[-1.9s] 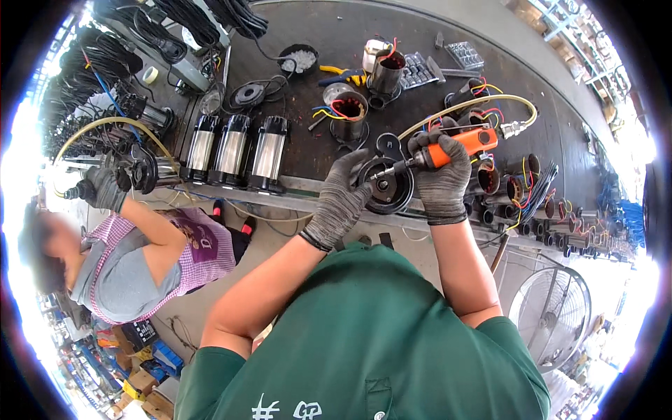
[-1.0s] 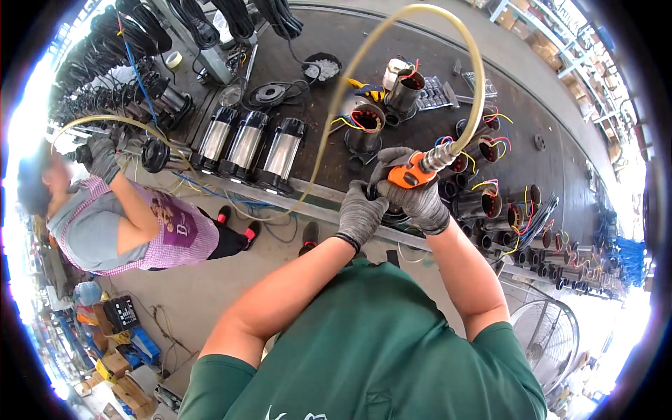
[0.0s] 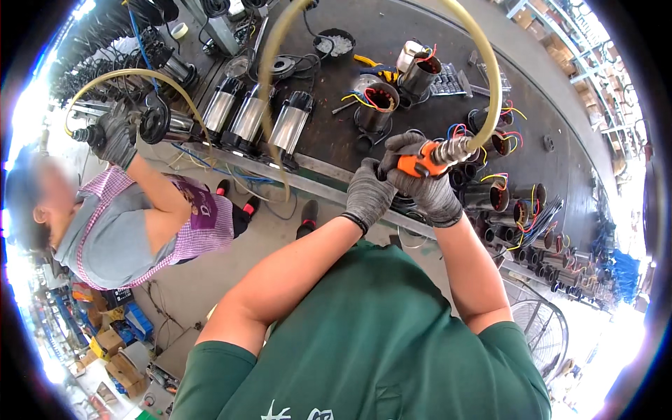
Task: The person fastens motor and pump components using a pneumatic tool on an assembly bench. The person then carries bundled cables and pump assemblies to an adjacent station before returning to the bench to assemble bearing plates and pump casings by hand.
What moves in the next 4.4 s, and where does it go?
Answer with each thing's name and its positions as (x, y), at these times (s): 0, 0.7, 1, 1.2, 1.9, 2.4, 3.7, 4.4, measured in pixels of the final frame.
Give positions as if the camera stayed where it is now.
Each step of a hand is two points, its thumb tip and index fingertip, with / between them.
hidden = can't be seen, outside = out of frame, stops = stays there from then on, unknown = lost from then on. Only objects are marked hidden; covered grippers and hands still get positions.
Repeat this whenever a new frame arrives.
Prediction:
orange pneumatic screwdriver: (423, 162) (419, 146) (421, 150) (409, 145) (470, 167) (462, 179) (442, 190) (462, 181)
right hand: (386, 182)/(387, 147) (383, 169)/(389, 141) (385, 170)/(390, 142) (378, 168)/(383, 140) (429, 174)/(437, 144) (425, 188)/(434, 158) (409, 210)/(407, 174) (424, 189)/(435, 157)

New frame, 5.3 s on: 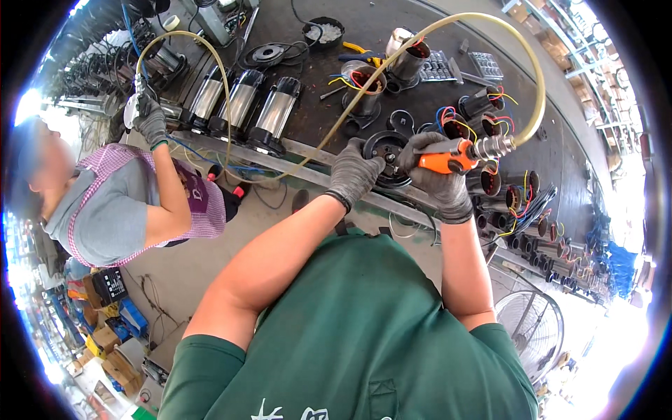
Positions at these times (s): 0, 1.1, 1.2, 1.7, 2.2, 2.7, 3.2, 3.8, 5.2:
orange pneumatic screwdriver: (447, 159) (431, 165) (432, 164) (470, 136) (459, 126) (457, 127) (437, 136) (440, 127) (362, 62)
left hand: (380, 159)/(365, 148) (381, 158)/(365, 147) (382, 158)/(366, 147) (380, 159)/(367, 146) (381, 159)/(367, 147) (380, 160)/(366, 147) (380, 161)/(367, 148) (380, 161)/(367, 149) (359, 80)/(350, 80)
right hand: (411, 175)/(412, 142) (393, 170)/(404, 146) (394, 170)/(404, 148) (423, 140)/(436, 114) (421, 130)/(432, 106) (419, 133)/(429, 107) (408, 151)/(411, 129) (404, 133)/(414, 112) (408, 134)/(418, 122)

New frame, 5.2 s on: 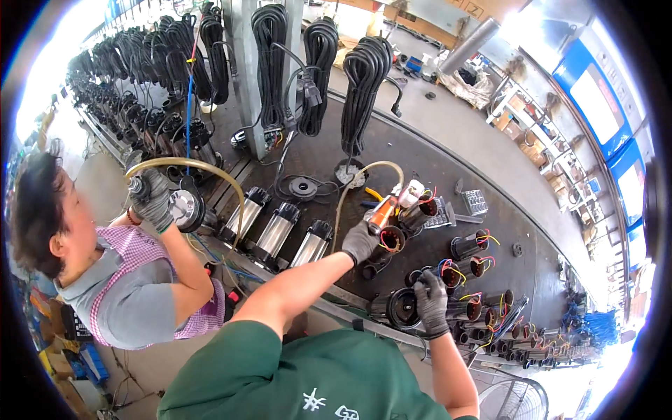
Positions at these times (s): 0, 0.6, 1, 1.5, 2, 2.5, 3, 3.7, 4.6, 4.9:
orange pneumatic screwdriver: (382, 213) (365, 204) stops
steel pump with black end housing: (397, 308) (395, 307) (396, 309) (411, 313) (405, 313) (396, 299) (384, 298) (391, 299) (384, 297) (390, 292)
left hand: (380, 232)/(371, 228) (357, 215)/(353, 214) (355, 217)/(354, 214) (413, 309)/(415, 303) (410, 305)/(407, 300) (396, 302)/(393, 301) (386, 296)/(382, 292) (392, 300)/(383, 295) (384, 294)/(379, 290) (387, 290)/(377, 282)
right hand: (418, 284)/(425, 273) (415, 290)/(421, 281) (423, 289)/(425, 281) (433, 283)/(426, 282) (422, 286)/(419, 277) (414, 282)/(408, 275) (404, 280)/(398, 272) (417, 328)/(405, 326) (494, 318)/(506, 319) (497, 322)/(510, 323)

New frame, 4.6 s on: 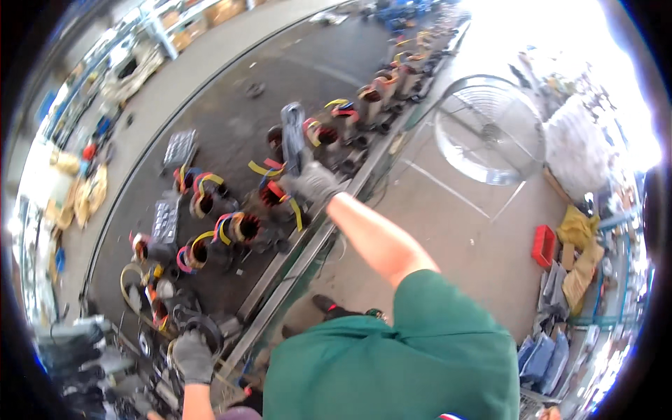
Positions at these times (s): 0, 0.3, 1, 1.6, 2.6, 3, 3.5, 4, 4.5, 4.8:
steel pump with black end housing: (208, 333) (208, 319) (210, 324) (212, 329) (221, 320) (218, 292) (212, 302) (222, 320) (258, 343) (262, 351)
bundled black power cable: (294, 147) (314, 149) (214, 388) (278, 406) (342, 413) outside (359, 414) (358, 413) outside outside
left hand: (203, 336)/(199, 338) (202, 328)/(195, 334) (235, 411)/(217, 414) (290, 414)/(281, 411) (358, 415)/(355, 415) (347, 415)/(344, 414) (371, 400)/(374, 401) (376, 398)/(379, 399) outside outside
right hand: (287, 181)/(310, 148) (298, 173)/(317, 144) (301, 376)/(269, 372) (211, 321)/(204, 313) (204, 308)/(208, 298) (200, 283)/(201, 272) (179, 299)/(181, 297) (190, 312)/(193, 312) (254, 331)/(223, 327) (267, 335)/(254, 331)

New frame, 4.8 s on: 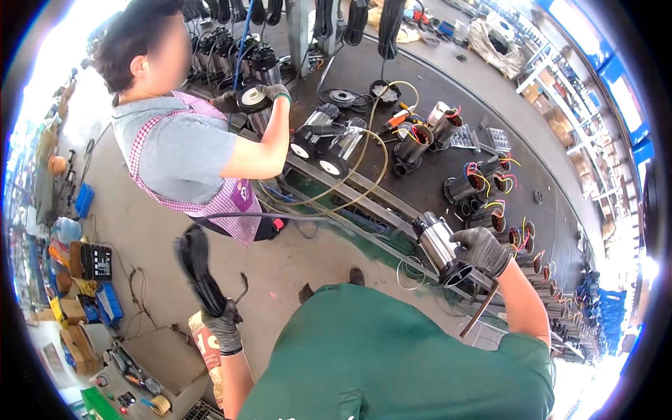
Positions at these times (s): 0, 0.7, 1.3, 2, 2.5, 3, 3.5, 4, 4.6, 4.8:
steel pump with black end housing: (440, 247) (407, 205) (393, 177) (389, 172) (387, 169) stops
bundled black power cable: (206, 283) (161, 306) (320, 300) (284, 332) (304, 287) (357, 251) (393, 254) (611, 185) (515, 99) (474, 103)
left hand: (234, 302)/(222, 298) (252, 315)/(223, 300) (304, 314)/(278, 307) (294, 326)/(270, 327) (303, 310)/(283, 307) (339, 249)/(334, 222) (412, 248)/(420, 236) (299, 268)/(304, 251) (320, 220)/(316, 201) (382, 168)/(377, 142)
right hand: (460, 251)/(454, 238) (416, 211)/(415, 206) (378, 154)/(377, 146) (325, 166)/(320, 162) (377, 167)/(371, 159) (441, 198)/(437, 161) (412, 275)/(416, 249) (516, 183)/(535, 170) (456, 121)/(462, 104) (422, 141)/(436, 110)

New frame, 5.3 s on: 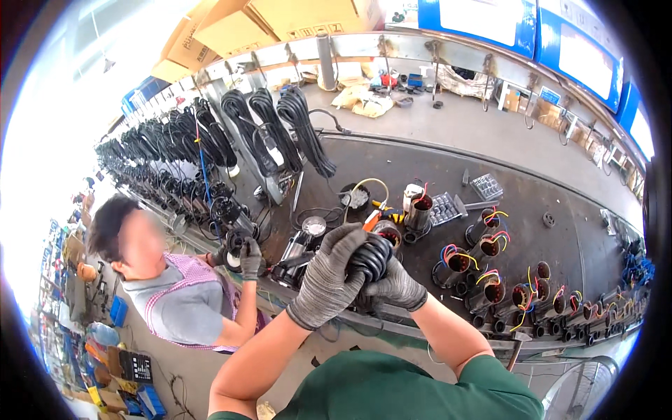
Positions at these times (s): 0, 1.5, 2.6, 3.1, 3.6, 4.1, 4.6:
bundled black power cable: (369, 259) (389, 135) (365, 159) (365, 159) hidden hidden hidden
left hand: (362, 265)/(365, 228) (297, 399)/(293, 396) outside outside outside outside outside
right hand: (375, 286)/(356, 249) (388, 139)/(403, 124) (392, 197)/(391, 195) (412, 215)/(410, 210) (217, 375)/(208, 375) (109, 380)/(112, 367) (125, 320)/(133, 318)

